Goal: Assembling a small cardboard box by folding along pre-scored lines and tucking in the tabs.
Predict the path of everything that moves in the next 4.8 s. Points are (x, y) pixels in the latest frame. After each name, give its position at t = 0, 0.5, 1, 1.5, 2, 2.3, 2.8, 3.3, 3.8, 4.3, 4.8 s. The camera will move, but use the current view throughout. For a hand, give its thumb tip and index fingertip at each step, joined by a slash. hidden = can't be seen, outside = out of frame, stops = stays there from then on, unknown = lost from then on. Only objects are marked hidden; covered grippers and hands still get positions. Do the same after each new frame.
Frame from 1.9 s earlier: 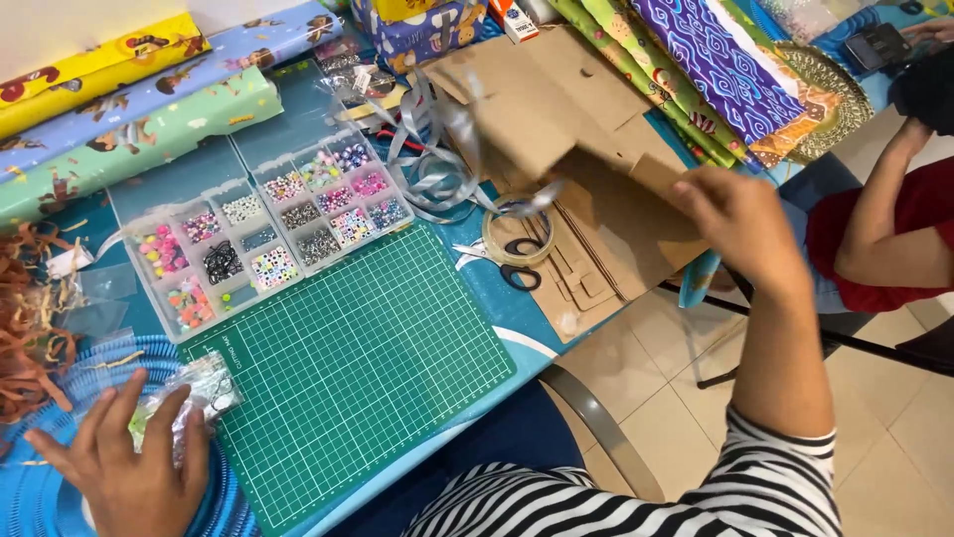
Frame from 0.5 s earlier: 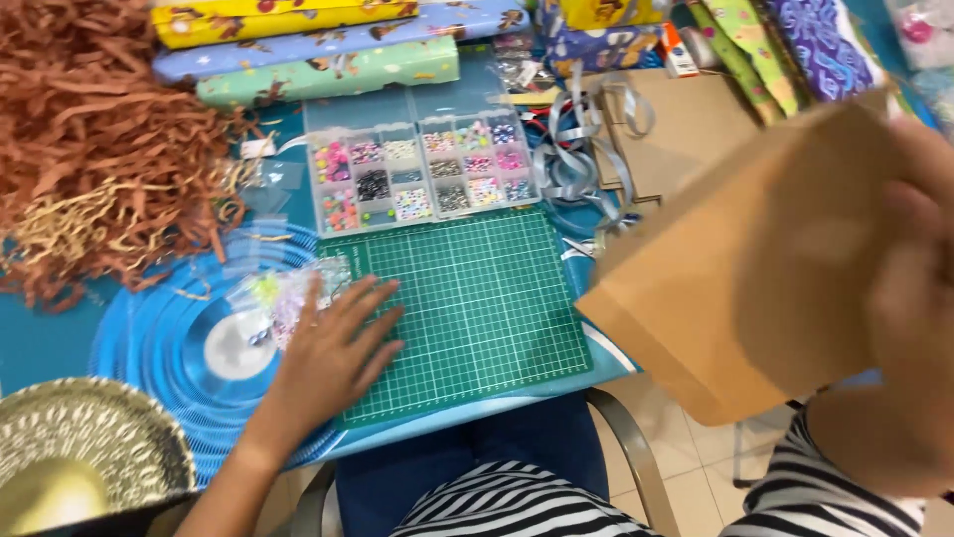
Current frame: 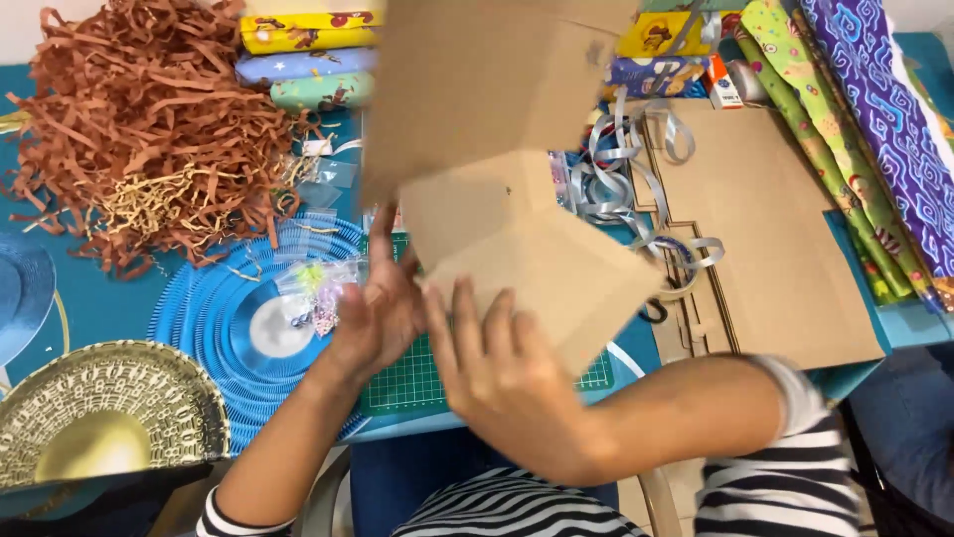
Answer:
brown cardboard box blank: (499, 164) (454, 205) (462, 215) (481, 211) (481, 209) (479, 212) (474, 210) (474, 214) (475, 220) (472, 256) (486, 260)
left hand: (344, 289)/(393, 196) (439, 238)/(416, 199) (489, 394)/(478, 349) (448, 360)/(461, 334) (509, 422)/(492, 345) (511, 424)/(491, 345) (479, 425)/(448, 341) (519, 423)/(489, 338) (507, 427)/(476, 336) (437, 424)/(462, 403) (430, 306)/(418, 275)
right hand: (455, 345)/(431, 286) (530, 349)/(498, 311) (541, 329)/(518, 317) (530, 345)/(529, 320) (480, 419)/(494, 343) (520, 415)/(539, 334) (494, 416)/(502, 339) (495, 409)/(489, 347) (511, 410)/(530, 330) (556, 415)/(542, 393) (574, 299)/(584, 272)

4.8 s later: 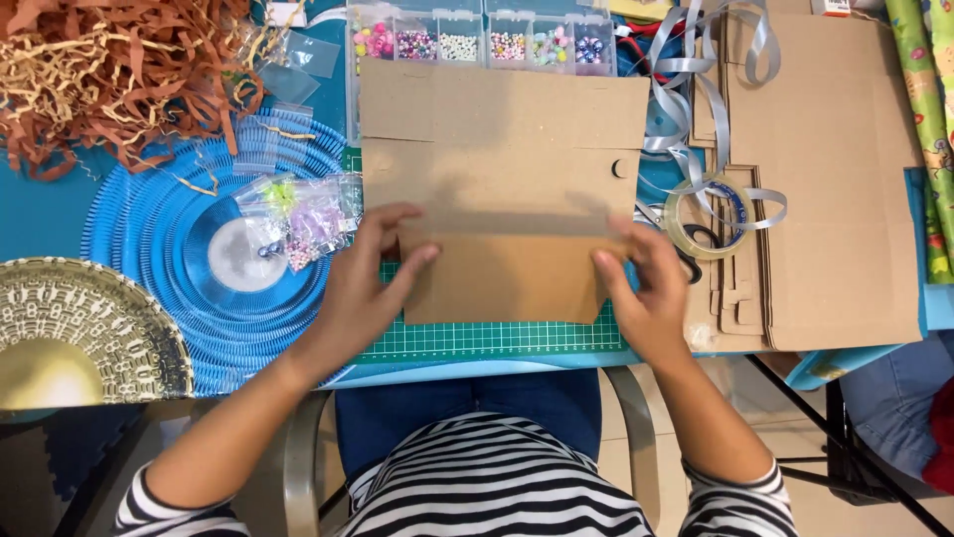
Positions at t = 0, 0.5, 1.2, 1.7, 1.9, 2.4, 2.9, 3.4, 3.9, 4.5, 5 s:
brown cardboard box blank: (502, 201) (501, 209) (499, 227) (498, 227) (496, 225) (495, 228) (496, 223) (498, 232) (487, 266) (494, 285) (495, 291)
left hand: (429, 255)/(416, 216) (442, 236)/(425, 198) (494, 308)/(494, 249) (502, 308)/(497, 242) (502, 315)/(501, 248) (538, 303)/(527, 241) (474, 294)/(457, 233) (478, 304)/(481, 246) (476, 327)/(487, 273) (479, 331)/(472, 308) (525, 346)/(521, 272)
right hand: (601, 257)/(619, 226) (566, 233)/(566, 201) (438, 380)/(470, 263) (480, 371)/(539, 268) (479, 369)/(516, 251) (526, 261)/(533, 202) (466, 302)/(463, 241) (533, 327)/(557, 257) (559, 240)/(566, 212) (538, 342)/(541, 283) (517, 369)/(527, 272)

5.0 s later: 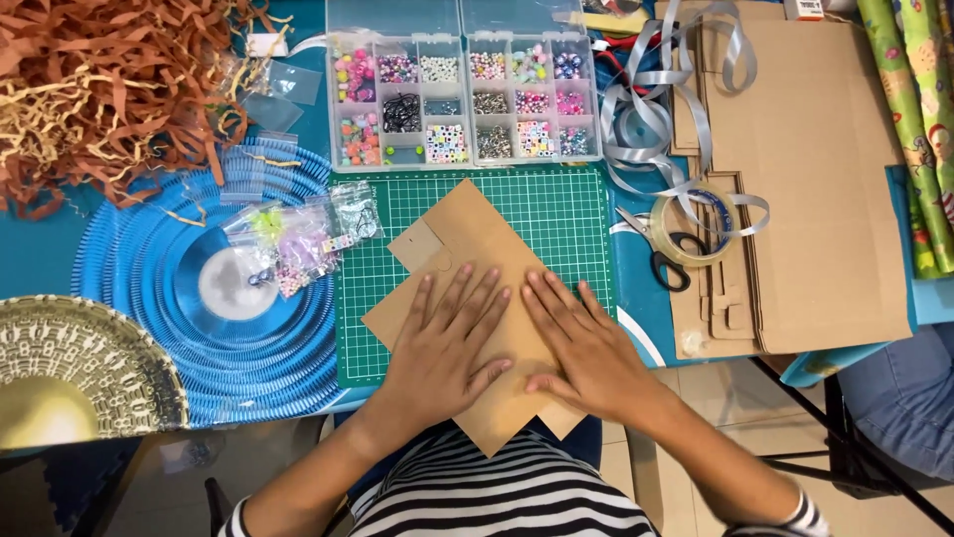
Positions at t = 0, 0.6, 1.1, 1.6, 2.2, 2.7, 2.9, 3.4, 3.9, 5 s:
brown cardboard box blank: (486, 310) (491, 310) (485, 311) (493, 315) (491, 320) (504, 327) (530, 323) (533, 242) (527, 237) (542, 266)
left hand: (517, 364)/(510, 291) (516, 360)/(506, 288) (515, 365)/(510, 295) (517, 367)/(488, 310) (523, 370)/(506, 332) (520, 379)/(549, 343) (497, 383)/(536, 357) (383, 335)/(397, 339) (370, 362)/(391, 324) (382, 343)/(387, 335)
right hand: (511, 387)/(517, 290) (487, 344)/(481, 235) (530, 415)/(526, 299) (480, 345)/(465, 242) (543, 383)/(532, 329) (594, 355)/(581, 311) (662, 346)/(650, 312) (712, 289)/(713, 262) (690, 266)/(706, 244) (463, 332)/(448, 327)

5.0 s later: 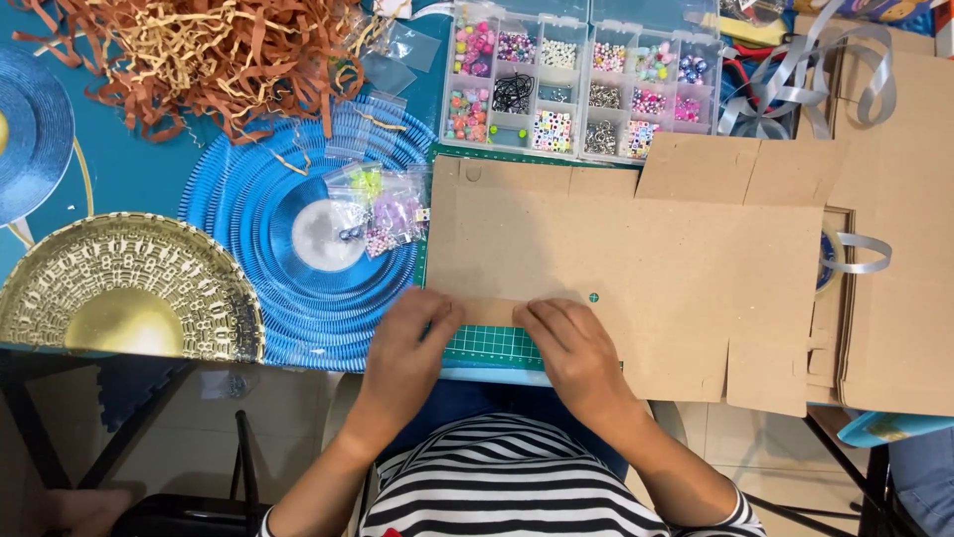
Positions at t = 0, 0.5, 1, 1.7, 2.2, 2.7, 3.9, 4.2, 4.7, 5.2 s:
brown cardboard box blank: (626, 268) (623, 257) (622, 258) (612, 250) (586, 251) (581, 245) (575, 251) (580, 248) (596, 274) (593, 269)
left hand: (448, 315)/(455, 309) (506, 381)/(490, 300) (539, 401)/(529, 310) (578, 398)/(577, 310) (557, 401)/(558, 316) (610, 406)/(603, 304) (605, 397)/(621, 310) (604, 403)/(621, 311) (601, 432)/(620, 338) (593, 428)/(620, 338)
right hand: (531, 319)/(517, 311) (477, 399)/(504, 305) (606, 349)/(593, 321) (548, 370)/(568, 309) (676, 394)/(653, 330) (654, 320)/(694, 308) (669, 402)/(723, 317) (645, 385)/(675, 314) (744, 207)/(772, 147) (675, 210)/(725, 162)

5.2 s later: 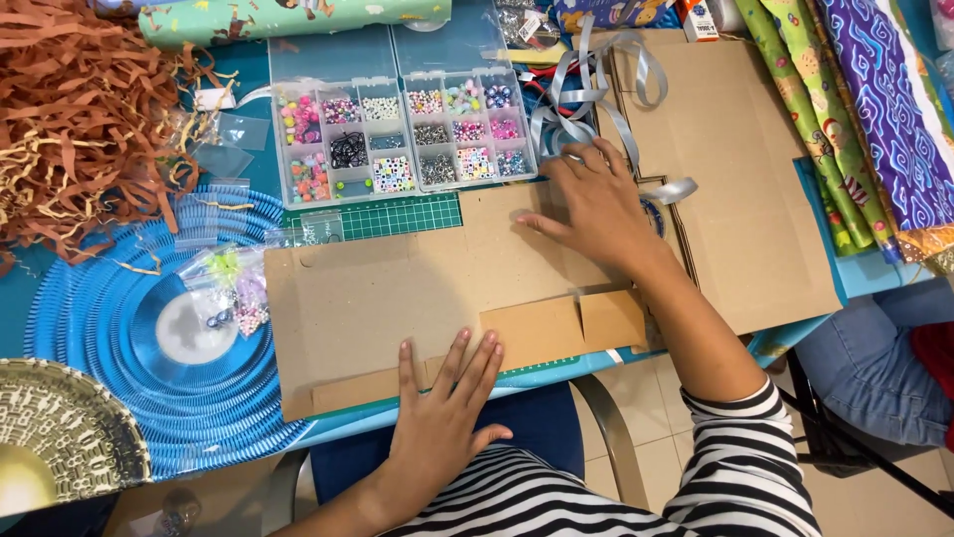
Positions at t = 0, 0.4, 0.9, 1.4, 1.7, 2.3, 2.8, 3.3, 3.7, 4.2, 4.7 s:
brown cardboard box blank: (465, 289) (465, 288) (454, 314) (452, 315) (453, 315) (441, 301) (452, 303) (449, 308) (466, 307) (465, 304) (467, 312)
left hand: (512, 436)/(503, 344) (513, 434)/(503, 345) (540, 413)/(497, 344) (520, 341)/(511, 284) (515, 346)/(509, 291) (511, 345)/(503, 290) (517, 346)/(505, 346) (473, 395)/(463, 362) (298, 280)/(280, 241) (355, 334)/(334, 276) (360, 347)/(343, 285)
right hand: (516, 220)/(544, 169) (518, 220)/(543, 183) (542, 313)/(550, 268) (518, 319)/(520, 268) (502, 355)/(513, 264) (468, 283)/(472, 232) (406, 309)/(410, 278) (435, 318)/(411, 283) (413, 354)/(413, 279) (398, 358)/(402, 287) (370, 341)/(381, 278)

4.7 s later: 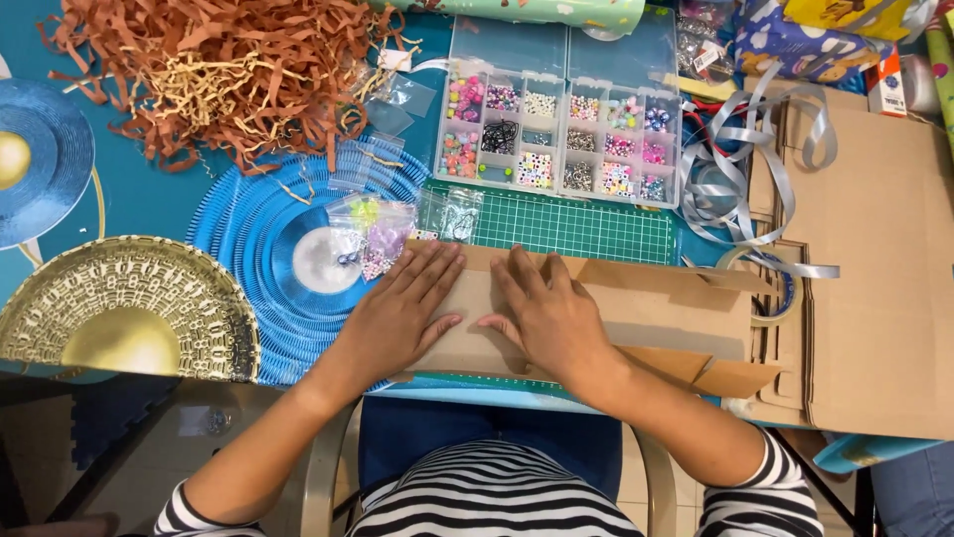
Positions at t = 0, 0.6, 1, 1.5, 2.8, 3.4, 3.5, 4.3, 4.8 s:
brown cardboard box blank: (574, 319) (574, 324) (576, 322) (570, 323) (593, 240) (577, 222) (577, 223) (567, 218) (573, 196)
small clear bags of beads: (385, 228) (382, 229) (366, 217) (381, 234) stops
left hand: (463, 320)/(464, 259) (480, 272)/(481, 228) (423, 248)/(419, 222) (394, 341)/(387, 320) (568, 74)/(601, 98) (543, 311)/(498, 245) (540, 304)/(501, 255) (479, 271)/(489, 263) (479, 257)/(499, 240)
right hand: (477, 318)/(497, 262) (485, 296)/(481, 246) (489, 303)/(481, 251) (540, 246)/(526, 251) (590, 369)/(648, 305) (529, 414)/(563, 384) (492, 424)/(533, 375) (468, 395)/(496, 359) (499, 310)/(495, 299)

